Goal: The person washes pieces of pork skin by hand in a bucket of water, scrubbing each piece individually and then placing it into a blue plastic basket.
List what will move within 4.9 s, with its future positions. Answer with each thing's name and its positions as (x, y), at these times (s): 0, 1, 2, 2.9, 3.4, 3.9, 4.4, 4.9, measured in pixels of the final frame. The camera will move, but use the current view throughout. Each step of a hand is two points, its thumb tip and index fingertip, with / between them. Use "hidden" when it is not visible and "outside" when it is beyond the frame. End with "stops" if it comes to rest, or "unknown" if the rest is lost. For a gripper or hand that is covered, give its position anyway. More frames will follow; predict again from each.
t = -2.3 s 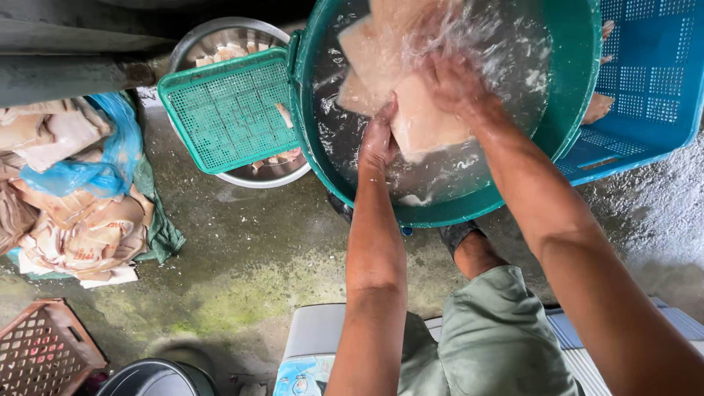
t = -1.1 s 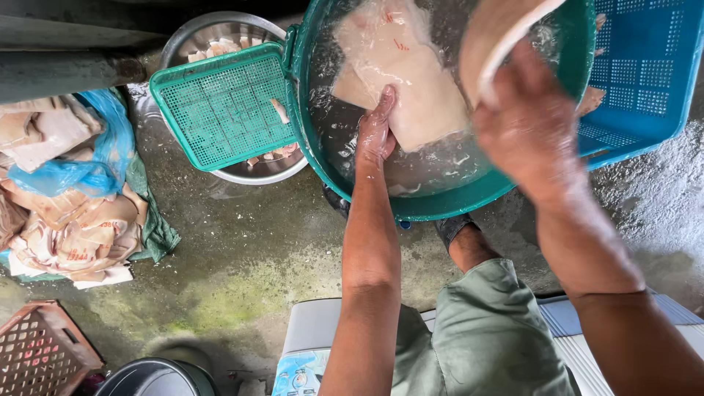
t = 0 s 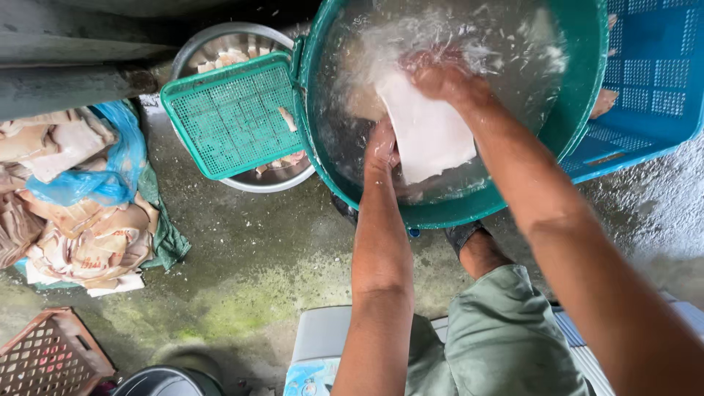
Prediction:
stack of pale pork skin pieces: (365, 93) (346, 106) (391, 74) (401, 68) (387, 71) (409, 77) (486, 63) (489, 78)
whitish pork skin sheet: (427, 123) (396, 93) (437, 120) hidden hidden hidden hidden hidden
left hand: (390, 106)/(407, 107) (387, 109)/(394, 104) (406, 108)/(406, 114) (383, 99)/(400, 95) (377, 91)/(394, 88) (396, 130)/(385, 102) (440, 132)/(430, 99) (432, 126)/(433, 108)
right hand: (394, 82)/(396, 48) (388, 96)/(398, 45) (431, 100)/(430, 84) (398, 143)/(384, 117) (396, 93)/(399, 49) (437, 109)/(430, 101) (489, 129)/(495, 97) (473, 128)/(480, 103)

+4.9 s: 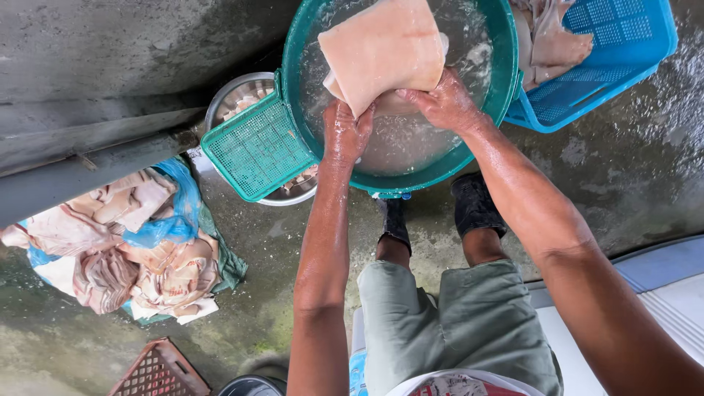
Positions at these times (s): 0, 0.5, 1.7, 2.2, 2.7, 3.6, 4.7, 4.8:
stack of pale pork skin pieces: (383, 55) (409, 51) (599, 36) (542, 74) (511, 78) (545, 62) stops
left hand: (372, 101)/(368, 89) (392, 99)/(389, 82) (604, 69)/(591, 50) (548, 85)/(535, 76) (519, 95)/(508, 85) (520, 21)/outside (351, 108)/(357, 99) (348, 113)/(368, 99)
right hand: (401, 94)/(398, 76) (426, 95)/(427, 75) (646, 70)/(650, 56) (576, 78)/(576, 60) (520, 95)/(539, 83) (541, 13)/outside (409, 93)/(394, 79) (410, 94)/(397, 83)

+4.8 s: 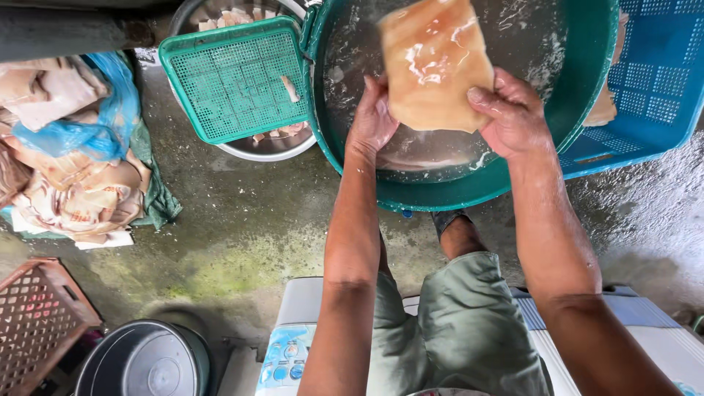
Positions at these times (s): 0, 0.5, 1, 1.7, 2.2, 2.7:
orange-tinted pork skin piece: (437, 64) (395, 64) (406, 74) (417, 89) (400, 107) hidden
long tan pork skin piece: hidden hidden hidden (556, 71) (430, 73) (405, 58)
left hand: (373, 79)/(402, 68) (377, 81)/(395, 72) (405, 100)/(395, 80) (395, 101)/(365, 57) (386, 85)/(399, 74) (402, 85)/(422, 86)
right hand: (476, 98)/(463, 73) (387, 117)/(379, 83) (423, 67)/(427, 41) (588, 89)/(595, 45) (461, 129)/(472, 107) (416, 123)/(439, 96)

